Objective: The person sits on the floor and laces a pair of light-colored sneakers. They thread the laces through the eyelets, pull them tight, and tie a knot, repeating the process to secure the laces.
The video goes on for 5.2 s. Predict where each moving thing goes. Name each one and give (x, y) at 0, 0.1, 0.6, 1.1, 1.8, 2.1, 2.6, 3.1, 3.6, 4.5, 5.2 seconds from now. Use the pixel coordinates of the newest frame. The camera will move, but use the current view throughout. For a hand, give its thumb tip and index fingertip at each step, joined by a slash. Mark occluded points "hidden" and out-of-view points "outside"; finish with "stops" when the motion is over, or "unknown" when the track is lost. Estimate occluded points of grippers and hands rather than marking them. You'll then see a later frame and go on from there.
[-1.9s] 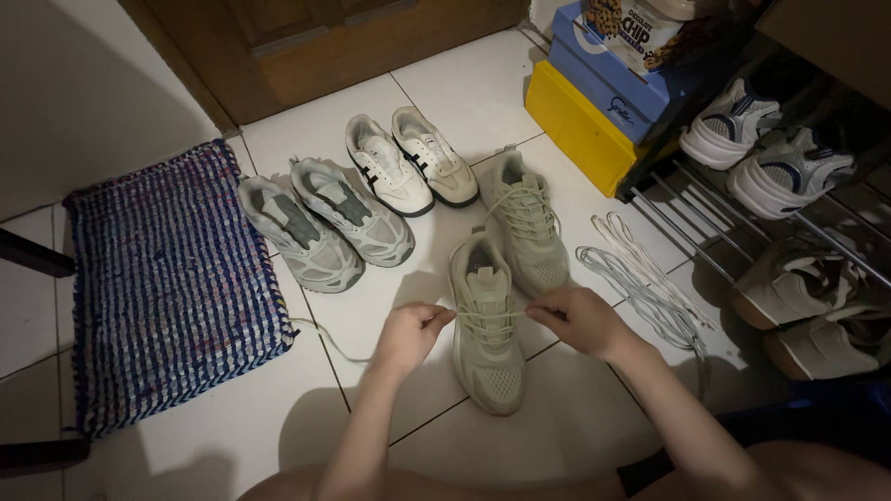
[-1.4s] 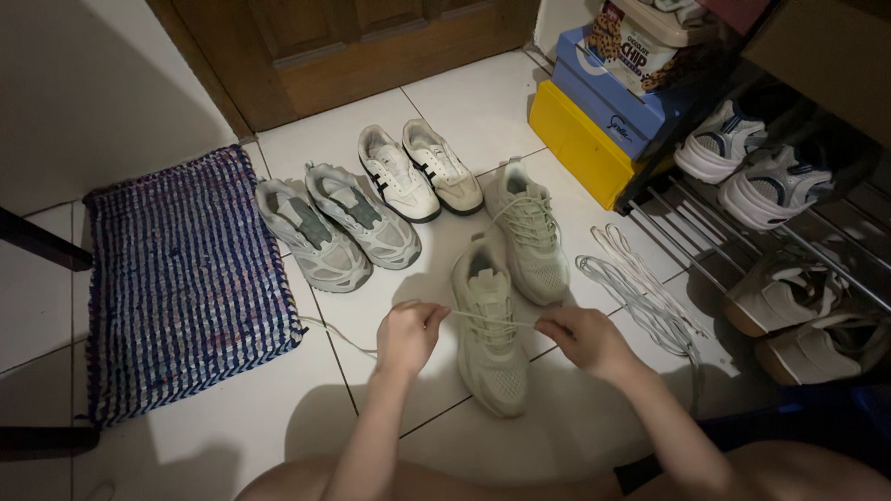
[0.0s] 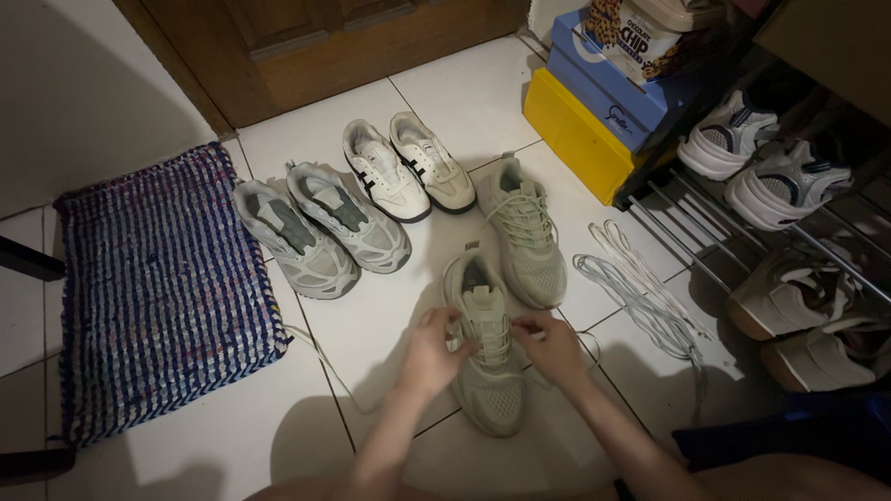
pale green knit sneaker: (483, 344) (482, 343) (480, 342) (476, 341) (475, 351) (483, 368) (479, 375) (474, 376) (460, 350) stops
pale green shoelace: (489, 342) (488, 342) (486, 342) (477, 341) (458, 349) (471, 351) (478, 367) (483, 367) (468, 351) (465, 358) (469, 368)
left hand: (475, 347)/(457, 315) (477, 350)/(469, 329) (467, 341)/(467, 339) (455, 331)/(448, 338) (443, 322)/(438, 314) (453, 329)/(453, 326) (453, 325)/(449, 322) (471, 347)/(456, 314) (425, 340)/(419, 323) (424, 360)/(419, 362) (455, 334)/(460, 316)
right hand: (515, 330)/(516, 321) (505, 340)/(511, 321) (486, 394)/(508, 325) (489, 358)/(503, 328) (451, 378)/(455, 376) (453, 319)/(451, 337) (512, 339)/(510, 330) (503, 414)/(497, 380) (514, 362)/(512, 361) (527, 433)/(507, 418) (491, 472)/(457, 431)

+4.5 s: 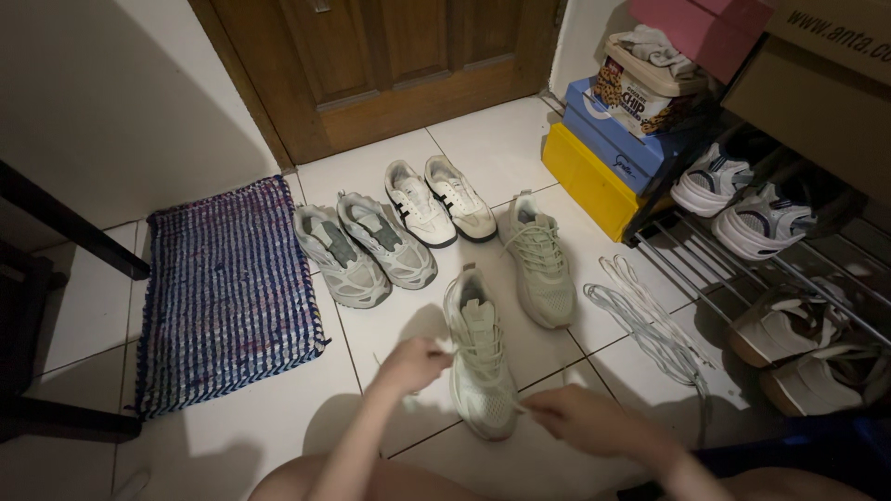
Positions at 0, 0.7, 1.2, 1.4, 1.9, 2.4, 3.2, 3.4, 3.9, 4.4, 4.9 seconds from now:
pale green shoelace: (484, 359) (488, 362) (484, 343) (489, 349) (498, 361) (485, 364) (483, 359) (495, 364) (494, 347) (484, 334) (487, 352)
left hand: (449, 361)/(444, 364) (477, 332)/(482, 321) (715, 280)/(688, 267) (568, 314)/(595, 298) (483, 376)/(485, 356) (476, 364)/(459, 372) (445, 360)/(450, 345) (487, 372)/(493, 352) (506, 342)/(498, 323) (476, 341)/(483, 334) (479, 346)/(475, 355)
right hand: (536, 421)/(519, 411) (504, 450)/(476, 417) (442, 449)/(429, 431) (466, 366)/(464, 365) (580, 370)/(583, 384) (570, 374)/(572, 375) (595, 395)/(600, 395) (635, 381)/(642, 383) (623, 345)/(618, 347) (528, 336)/(517, 334) (506, 348)/(502, 349)

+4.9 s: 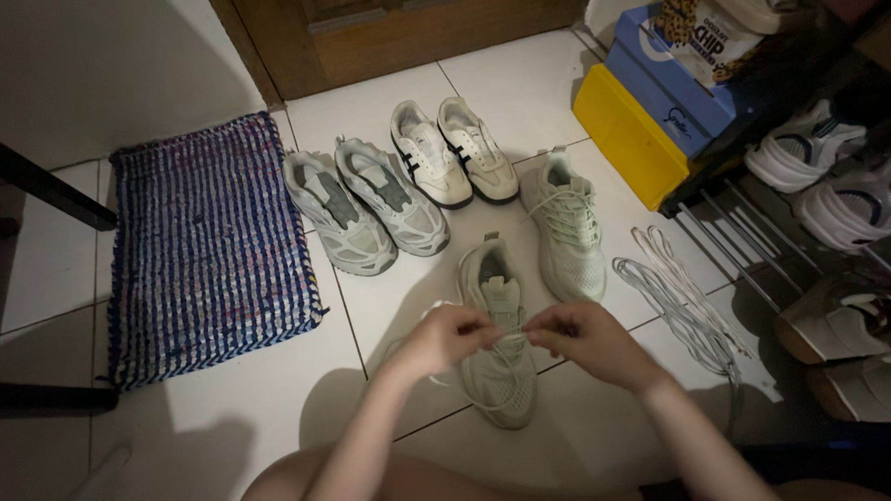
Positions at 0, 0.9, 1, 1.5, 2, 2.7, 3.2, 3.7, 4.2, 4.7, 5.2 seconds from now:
left hand: (499, 333)/(492, 341) (480, 336)/(480, 331) (484, 339)/(480, 334) (484, 339)/(481, 334) (500, 350)/(484, 343) (488, 337)/(474, 327) (502, 364)/(475, 329) (492, 357)/(464, 316) (511, 364)/(468, 313) (511, 361)/(474, 326) (504, 385)/(513, 385)
right hand: (530, 337)/(525, 336) (528, 340)/(528, 334) (528, 341)/(526, 333) (517, 345)/(518, 334) (516, 345)/(519, 337) (515, 345)/(519, 336) (621, 301)/(614, 303) (759, 337)/(751, 305) (527, 335)/(529, 329) (533, 341)/(536, 334) (544, 319)/(549, 319)

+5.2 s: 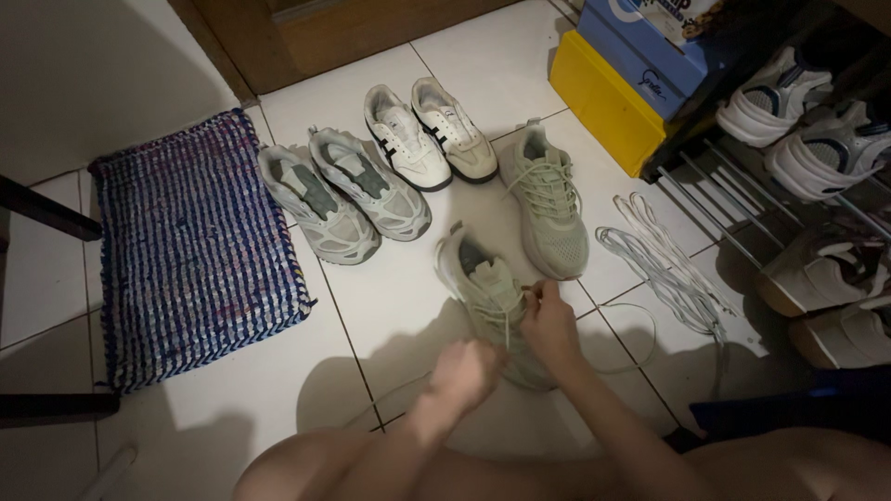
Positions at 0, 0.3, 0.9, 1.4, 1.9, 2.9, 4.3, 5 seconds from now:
pale green knit sneaker: (494, 309) (493, 312) (499, 314) (503, 326) (503, 326) (503, 326) (498, 315) (486, 319)
pale green shoelace: (505, 319) (508, 320) (502, 319) (502, 324) (555, 300) (512, 277) (501, 318) (479, 325)
left hand: (493, 359)/(503, 359) (504, 371)/(502, 372) (464, 331)/(467, 342) (458, 347)/(450, 356) (509, 305)/(535, 277) (476, 273)/(461, 245) (501, 268)/(477, 274) (490, 289)/(470, 284)
right hand: (529, 292)/(535, 291) (528, 296)/(534, 295) (536, 329)/(537, 327) (584, 322)/(573, 297) (565, 305)/(569, 331) (576, 305)/(561, 266) (607, 264)/(591, 251) (605, 320)/(603, 312)

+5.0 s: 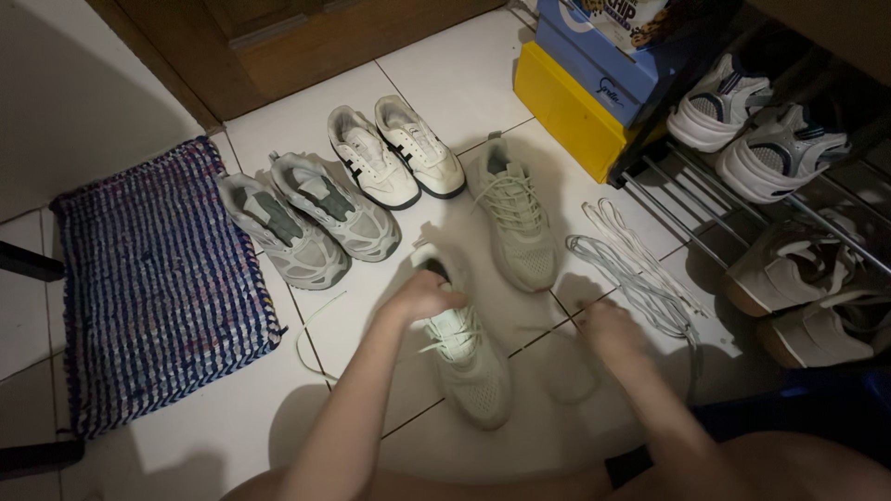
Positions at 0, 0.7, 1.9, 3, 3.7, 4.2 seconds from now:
pale green knit sneaker: (461, 334) (458, 302) (443, 238) (467, 273) (486, 272) (509, 282)
pale green shoelace: (459, 338) (475, 316) (501, 305) (513, 330) (497, 334) (496, 321)
left hand: (464, 303)/(446, 299) (438, 298)/(442, 290) (476, 327)/(467, 302) (489, 300)/(487, 330) (482, 310)/(486, 295) (478, 312)/(495, 308)
right hand: (584, 328)/(583, 319) (534, 293)/(529, 281) (513, 299)/(513, 290) (524, 309)/(522, 298) (522, 300)/(516, 292) (517, 310)/(514, 299)

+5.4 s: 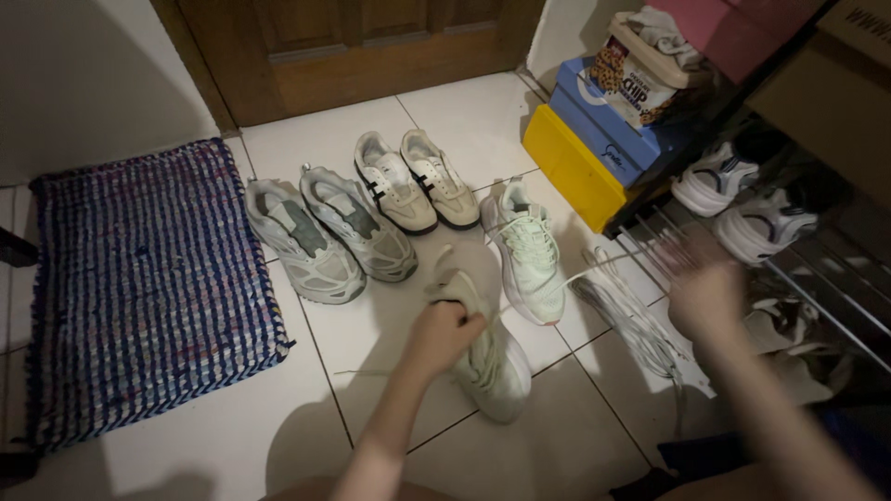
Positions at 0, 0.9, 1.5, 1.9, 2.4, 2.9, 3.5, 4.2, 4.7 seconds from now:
pale green knit sneaker: (476, 331) (495, 355) (500, 367) (510, 366) (513, 366) (508, 364) stops
pale green shoelace: (508, 334) (524, 337) (511, 357) (520, 371) (530, 368) (519, 368) stops
left hand: (482, 317)/(465, 330) (517, 317)/(514, 310) (488, 413)/(481, 396) (524, 412)/(508, 405) (513, 373)/(506, 375) (485, 374)/(491, 358) (512, 381)/(511, 373) (487, 373)/(493, 359) (489, 373)/(489, 370)
right hand: (680, 279)/(676, 249) (542, 329)/(545, 323) (566, 357)/(567, 336) (521, 414)/(548, 342) (529, 409)/(542, 353) (526, 404)/(540, 348) (513, 386)/(537, 340) (515, 394)/(534, 341) (520, 388)/(536, 342)

